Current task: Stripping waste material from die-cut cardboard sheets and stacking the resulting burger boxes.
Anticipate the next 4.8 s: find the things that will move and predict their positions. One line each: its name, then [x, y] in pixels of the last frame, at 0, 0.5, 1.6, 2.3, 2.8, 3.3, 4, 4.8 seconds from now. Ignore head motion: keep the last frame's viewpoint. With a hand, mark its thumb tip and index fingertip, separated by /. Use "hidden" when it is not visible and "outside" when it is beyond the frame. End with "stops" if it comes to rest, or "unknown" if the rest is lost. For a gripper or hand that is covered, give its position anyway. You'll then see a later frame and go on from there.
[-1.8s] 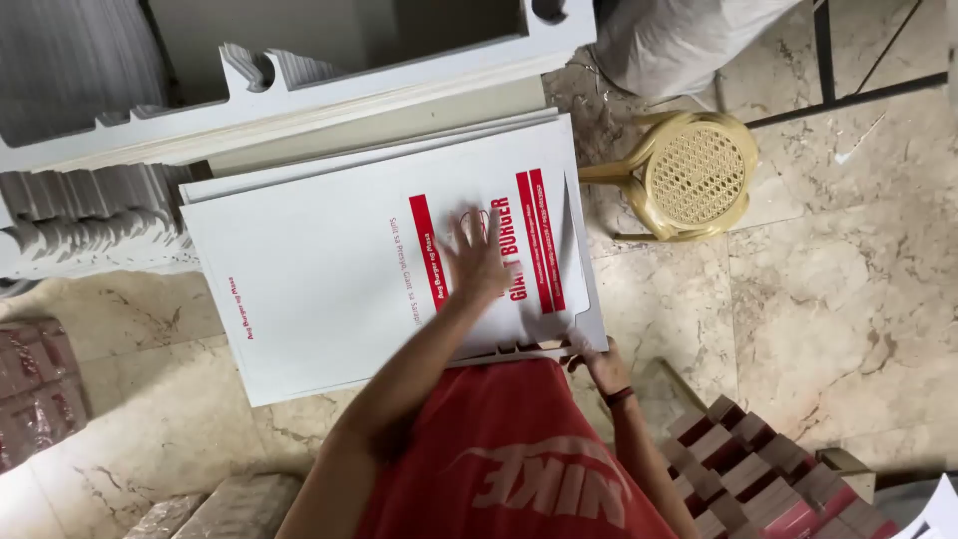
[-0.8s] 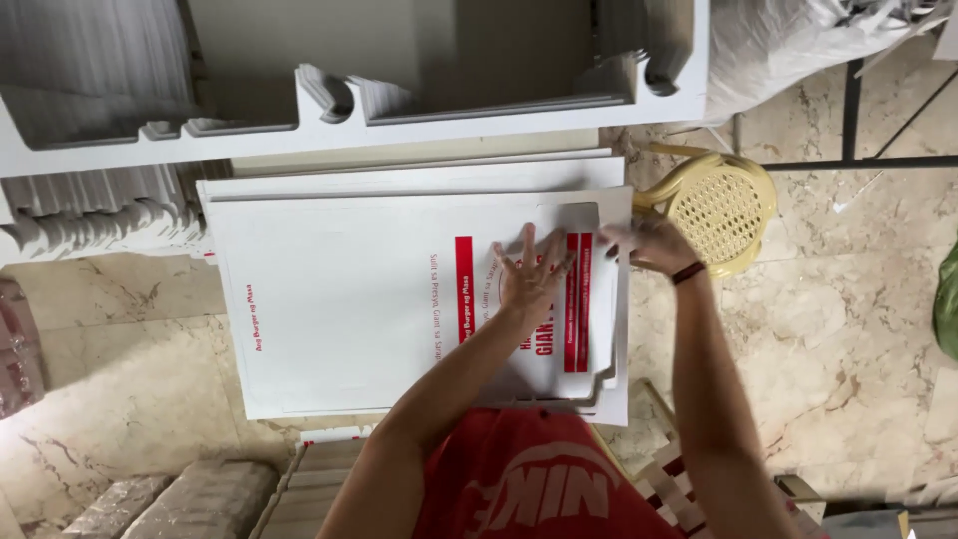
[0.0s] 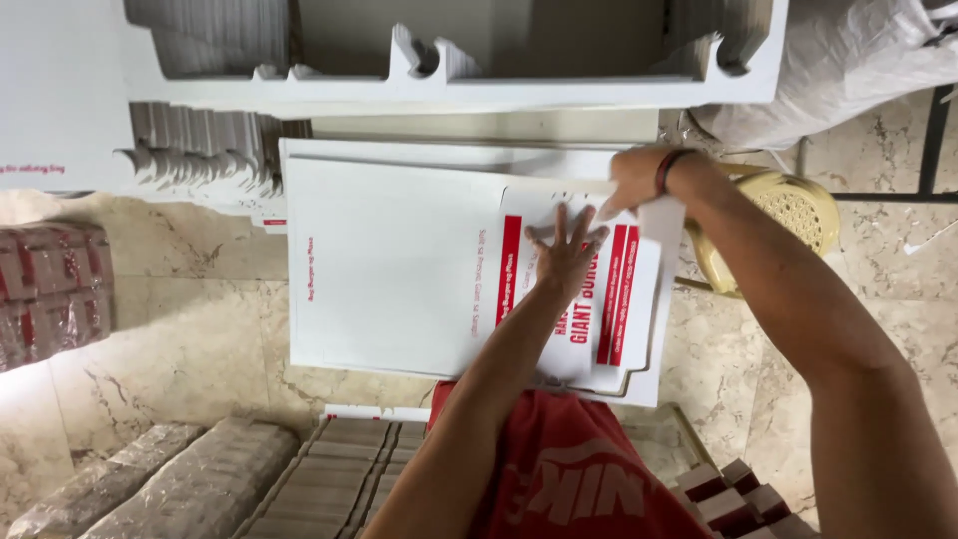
printed burger box blanks: [479, 269] [478, 275] [487, 266] [485, 279] [492, 271] [475, 294] [429, 284] [434, 268]
white cardboard waste frame: [479, 269] [478, 275] [491, 254] [486, 269] [492, 277] [477, 289] [457, 277] [447, 268]
left hand: [565, 278]/[604, 235] [458, 193]/[454, 160] [472, 350]/[512, 362] [470, 352]/[524, 340] [474, 334]/[533, 335] [364, 350]/[389, 313] [306, 365]/[356, 327] [328, 335]/[362, 322]
right hand: [599, 220]/[637, 218] [696, 380]/[702, 379] [497, 366]/[496, 362] [486, 371]/[489, 371] [476, 375]/[468, 403] [492, 370]/[468, 383] [334, 371]/[338, 381] [322, 358]/[330, 354]

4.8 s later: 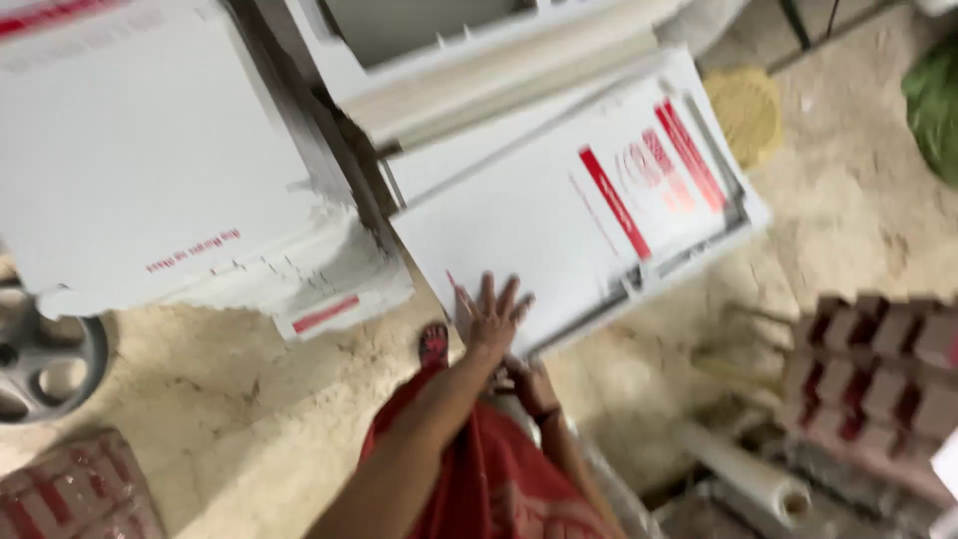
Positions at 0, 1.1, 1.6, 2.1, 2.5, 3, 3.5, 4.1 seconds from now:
printed burger box blanks: [576, 210] [588, 220] [597, 250] [631, 279] [695, 307] [679, 291] [584, 222] [610, 204]
white cardboard waste frame: [576, 214] [588, 220] [597, 250] [631, 279] [695, 307] [679, 291] [584, 222] [610, 204]
left hand: [505, 326]/[527, 299] [484, 253]/[483, 208] [457, 267]/[456, 252] [559, 350]/[544, 339] [619, 350]/[612, 341] [608, 370]/[612, 355] [606, 302]/[600, 320] [720, 232]/[699, 216]
right hand: [503, 358]/[500, 357] [513, 356]/[496, 382] [582, 361]/[576, 374] unknown

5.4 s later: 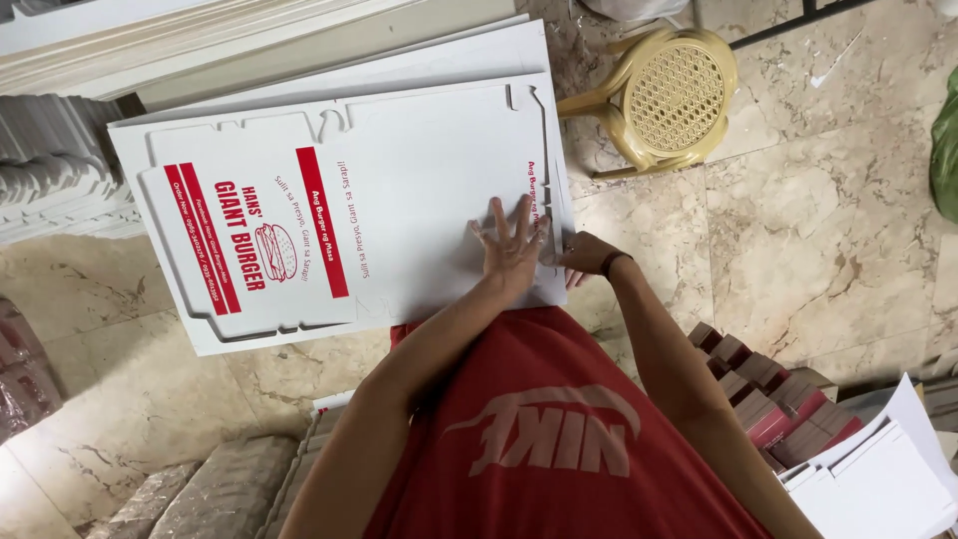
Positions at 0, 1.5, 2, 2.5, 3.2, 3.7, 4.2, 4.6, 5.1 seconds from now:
printed burger box blanks: [356, 217] [371, 203] [367, 205] [386, 211] [400, 220] [410, 223] [426, 216] [405, 224] [405, 224]
white cardboard waste frame: [356, 217] [374, 208] [374, 218] [386, 213] [389, 231] [397, 240] [412, 228] [407, 221] [392, 237]
left hand: [510, 266]/[545, 223] [518, 278]/[549, 231] [521, 261]/[554, 221] [416, 294]/[418, 250] [385, 311]/[402, 254] [394, 300]/[411, 248] [281, 332]/[234, 323] [260, 347]/[261, 339] [252, 337]/[242, 344]
right hand: [543, 260]/[563, 262] [553, 283]/[549, 299] [557, 292]/[552, 307] [547, 295]/[530, 293] [420, 313]/[413, 327] [427, 323]/[414, 337] [429, 316]/[417, 325] [515, 344]/[517, 337] [576, 189]/[583, 181]

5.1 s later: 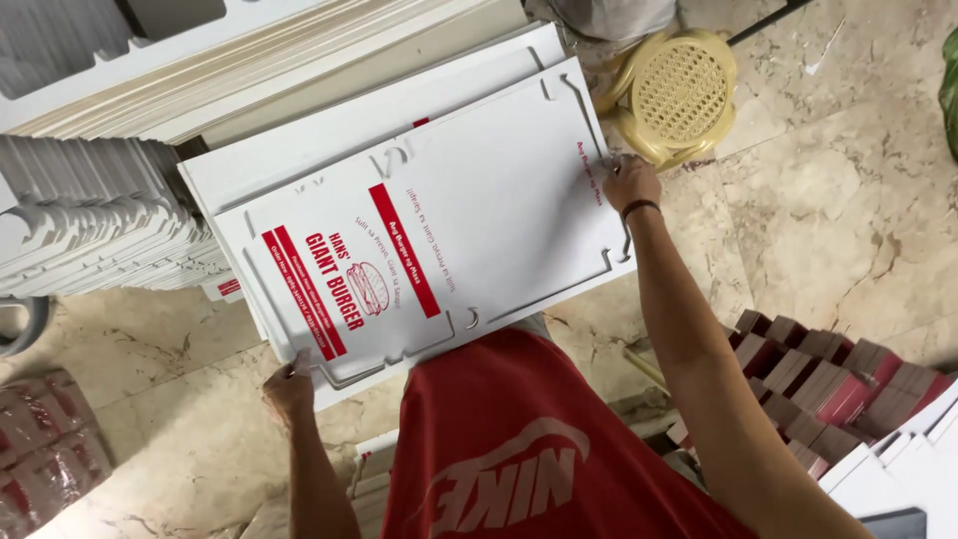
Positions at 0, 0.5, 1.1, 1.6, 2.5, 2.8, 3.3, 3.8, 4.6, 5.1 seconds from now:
white cardboard waste frame: [434, 237] [438, 236] [442, 235] [408, 238] outside outside outside outside outside outside
left hand: [307, 349]/[297, 359] [301, 351]/[287, 359] [269, 356]/[268, 356] [138, 383]/[147, 430] outside outside outside outside outside outside
right hand: [605, 171]/[611, 165] [607, 169]/[614, 160] [622, 151]/[630, 159] [649, 101]/[661, 88] outside outside outside outside outside outside

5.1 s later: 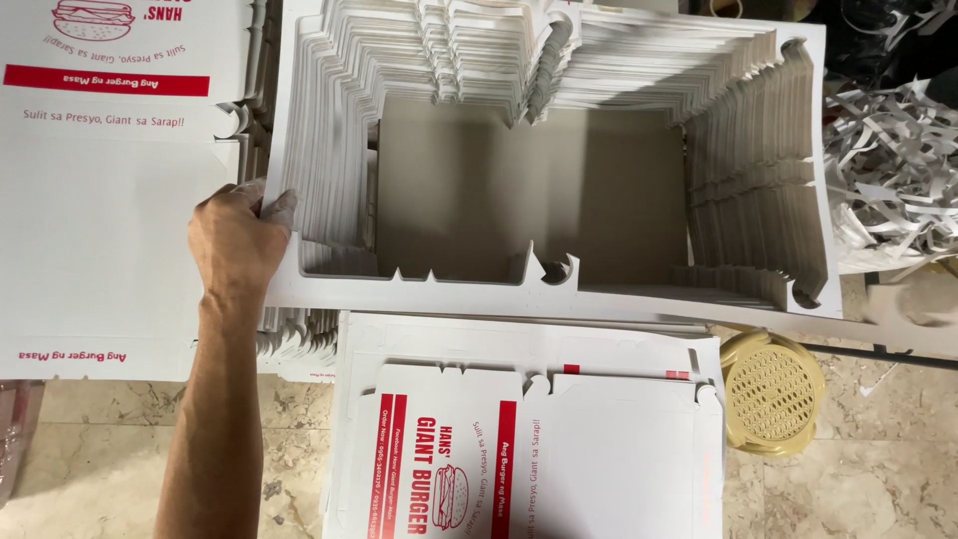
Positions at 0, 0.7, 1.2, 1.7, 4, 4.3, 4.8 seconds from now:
printed burger box blanks: [539, 464] [539, 464] [539, 464] [539, 464] [58, 191] [110, 150] [144, 151]
white cardboard waste frame: [599, 157] [556, 163] [561, 163] [449, 207] stops
left hand: [282, 196]/[261, 187] [359, 271]/[291, 158] [322, 300]/[339, 292] [302, 413]/[258, 389] unknown
right hand: [912, 106]/[915, 112] [778, 186]/[818, 164] [704, 332]/[709, 300] [770, 412]/[781, 399] [291, 424]/[262, 404] [157, 339]/[183, 319] [124, 324]/[164, 322]

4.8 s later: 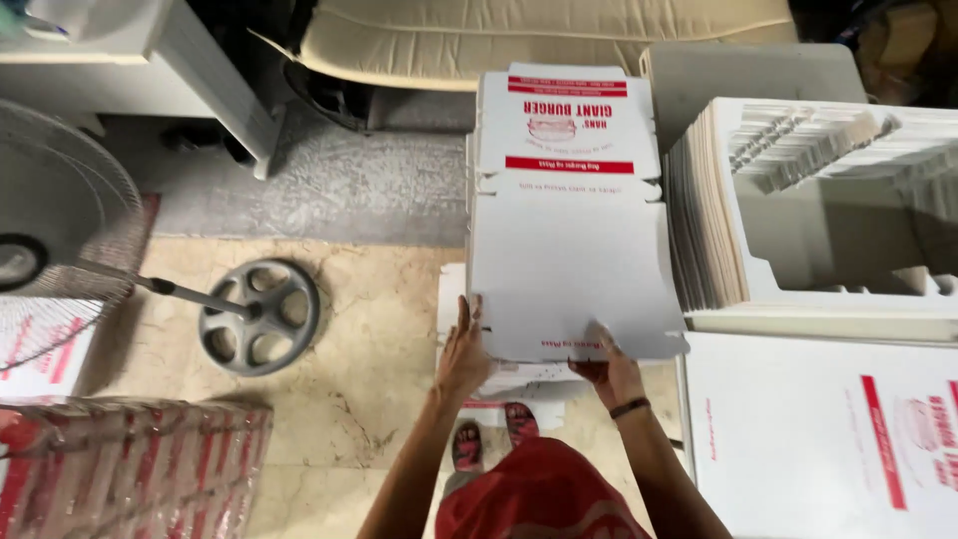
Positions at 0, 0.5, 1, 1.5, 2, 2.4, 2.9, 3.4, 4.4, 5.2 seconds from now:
printed burger box blanks: [569, 217] [561, 238] stops
printed die-cut cardboard sheets: [846, 442] [846, 442] [846, 442] [855, 430] [802, 421] [796, 425] [822, 424] [838, 440] [793, 423] [789, 423]
left hand: [497, 363]/[482, 301] [489, 432]/[465, 389] [673, 468]/[660, 448] [756, 457]/[710, 428] [738, 440]/[706, 420] [724, 428]/[698, 418] [757, 425]/[734, 417] [786, 454]/[775, 439] [737, 449]/[692, 425] [726, 478]/[692, 460]
right hand: [602, 333]/[595, 338] [649, 535]/outside outside outside outside outside outside outside outside outside

